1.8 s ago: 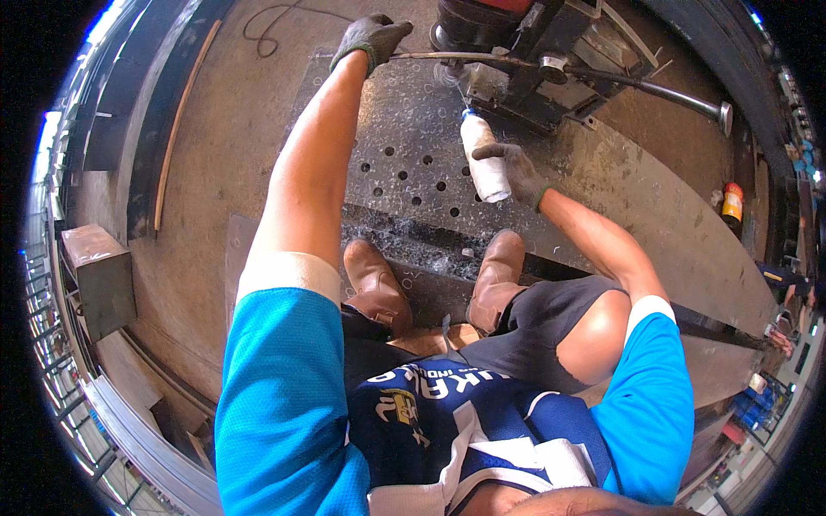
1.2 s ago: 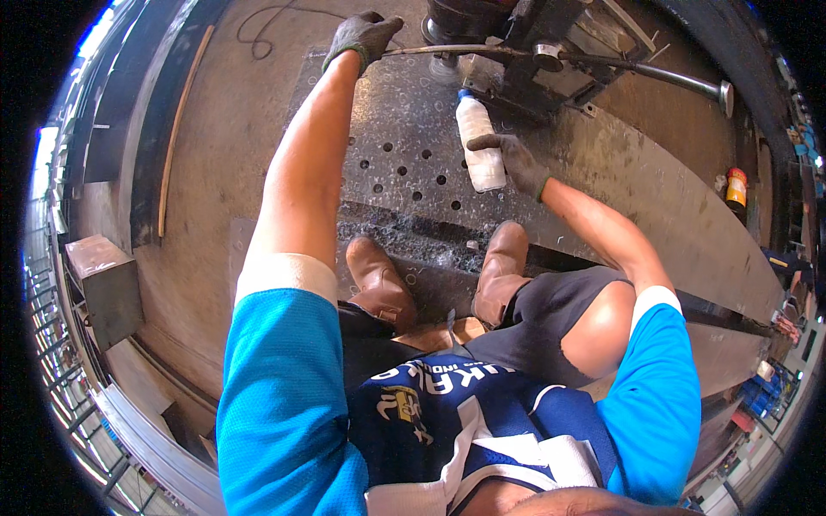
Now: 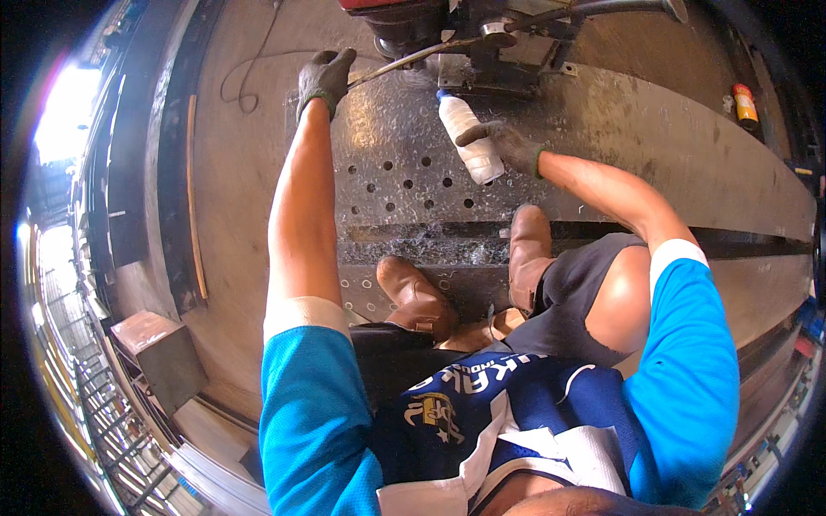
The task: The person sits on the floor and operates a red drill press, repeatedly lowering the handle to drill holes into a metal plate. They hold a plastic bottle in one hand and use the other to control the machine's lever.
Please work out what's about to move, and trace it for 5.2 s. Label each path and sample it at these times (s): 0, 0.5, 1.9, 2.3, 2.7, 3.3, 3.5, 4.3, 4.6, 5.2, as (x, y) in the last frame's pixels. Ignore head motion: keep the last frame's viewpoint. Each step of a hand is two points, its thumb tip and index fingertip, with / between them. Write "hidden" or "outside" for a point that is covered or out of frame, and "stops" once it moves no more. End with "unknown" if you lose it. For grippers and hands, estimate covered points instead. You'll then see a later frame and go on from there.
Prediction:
left hand: (351, 52)/(340, 60) (351, 54)/(340, 61) (352, 60)/(340, 68) (358, 57)/(348, 66) (359, 58)/(346, 66) (361, 59)/(348, 68) (361, 60)/(350, 69) stops

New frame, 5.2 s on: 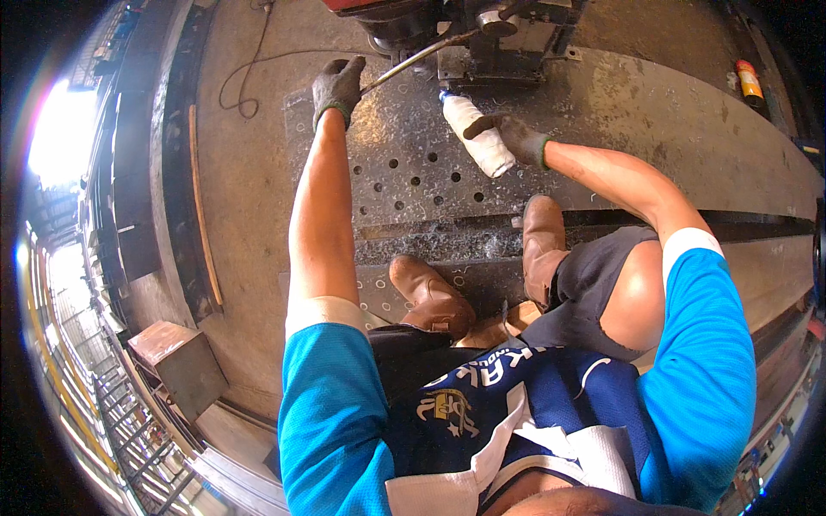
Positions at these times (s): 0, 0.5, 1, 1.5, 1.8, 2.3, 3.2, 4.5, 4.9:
flat green scraper strip: (373, 319) (373, 319) (373, 319) (373, 319) (347, 307) (346, 204) (296, 231) hidden (359, 284)
left hand: (361, 60)/(352, 69) (364, 62)/(354, 69) (361, 55)/(356, 64) (333, 263)/(315, 268) (383, 311)/(372, 321) (368, 234)/(365, 231) (295, 251)/(293, 247) (363, 274)/(332, 273) (362, 106)/(340, 72)
right hand: (484, 124)/(478, 135) (483, 126)/(483, 134) (480, 127)/(475, 126) (493, 134)/(481, 140) (493, 136)/(483, 144) (497, 139)/(486, 153) (505, 135)/(483, 142) (476, 120)/(461, 128) (472, 118)/(462, 125)

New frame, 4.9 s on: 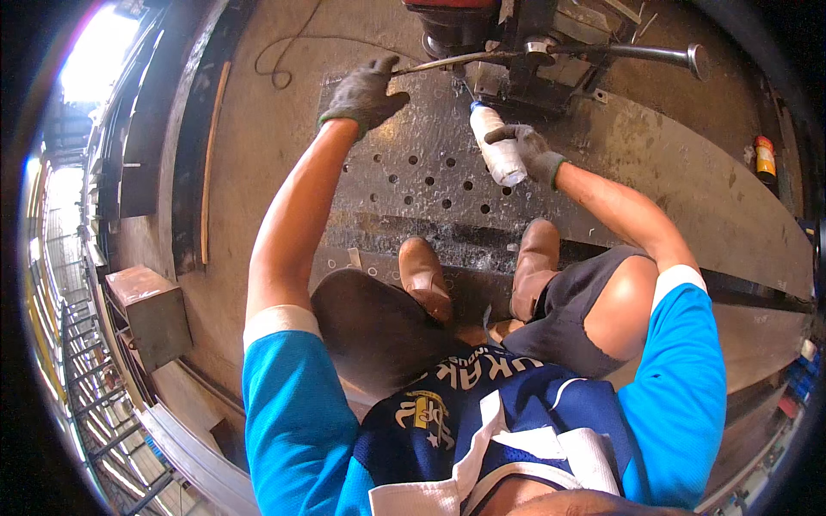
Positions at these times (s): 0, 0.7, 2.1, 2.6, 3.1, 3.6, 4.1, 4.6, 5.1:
left hand: (402, 95)/(389, 60) (406, 94)/(404, 87) (408, 95)/(404, 87) (407, 95)/(405, 89) (409, 97)/(408, 91) (412, 98)/(407, 91) stops

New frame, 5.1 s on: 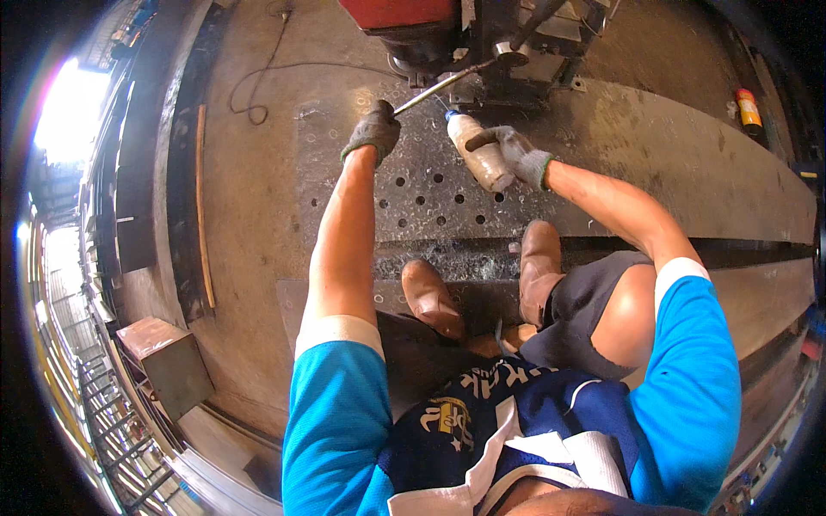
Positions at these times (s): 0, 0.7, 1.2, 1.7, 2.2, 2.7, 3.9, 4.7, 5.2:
metal drill press feed handle: (501, 57) (500, 60) (501, 57) (494, 56) (493, 56) (494, 56) (514, 57) (525, 52) (526, 51)
left hand: (393, 123)/(388, 114) (397, 124)/(389, 114) (398, 124)/(391, 115) (398, 125)/(391, 116) (398, 125)/(391, 115) (400, 125)/(394, 117) (405, 126)/(402, 119) (408, 124)/(408, 117) (411, 125)/(410, 117)

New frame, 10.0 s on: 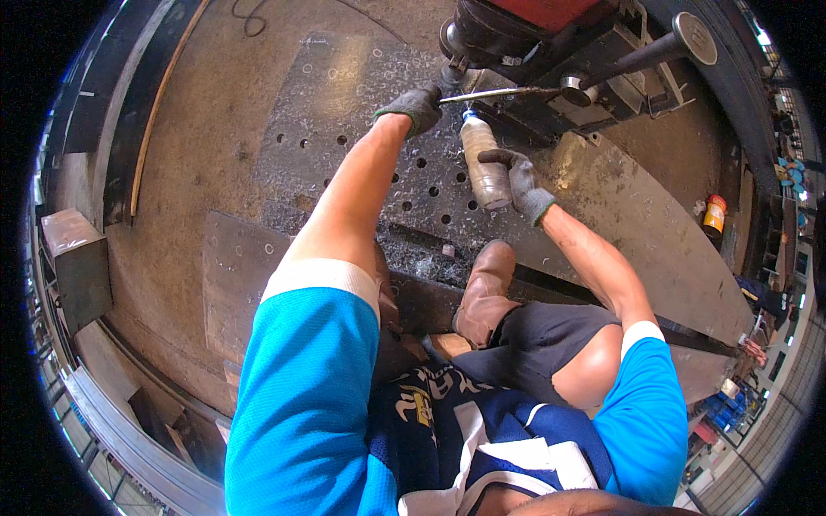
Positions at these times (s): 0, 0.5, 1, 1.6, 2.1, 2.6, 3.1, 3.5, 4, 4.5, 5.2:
plastic bottle with blue cap: (484, 161) (482, 157) (485, 161) (481, 157) (480, 161) (484, 163) (483, 160) (504, 177) (582, 219) (600, 234) (585, 238)
metal drill press feed handle: (567, 89) (565, 89) (564, 90) (564, 90) (563, 90) (564, 90) (565, 90) (559, 87) (540, 73) (615, 110) (582, 90)
left hand: (435, 109)/(434, 103) (435, 112)/(434, 103) (436, 114)/(436, 105) (437, 115)/(438, 106) (439, 115)/(439, 106) (440, 118)/(440, 107) (443, 116)/(442, 108) (440, 117)/(439, 108) (434, 115)/(423, 108) outside (730, 195)/(727, 169)
right hand: (496, 153)/(478, 154) (489, 157)/(475, 157) (493, 156)/(479, 155) (487, 158)/(474, 157) (493, 159)/(473, 162) (492, 159)/(478, 158) (488, 161)/(476, 160) (514, 180)/(496, 190) (581, 238)/(575, 233) (560, 247)/(566, 245) (589, 195)/(593, 188)

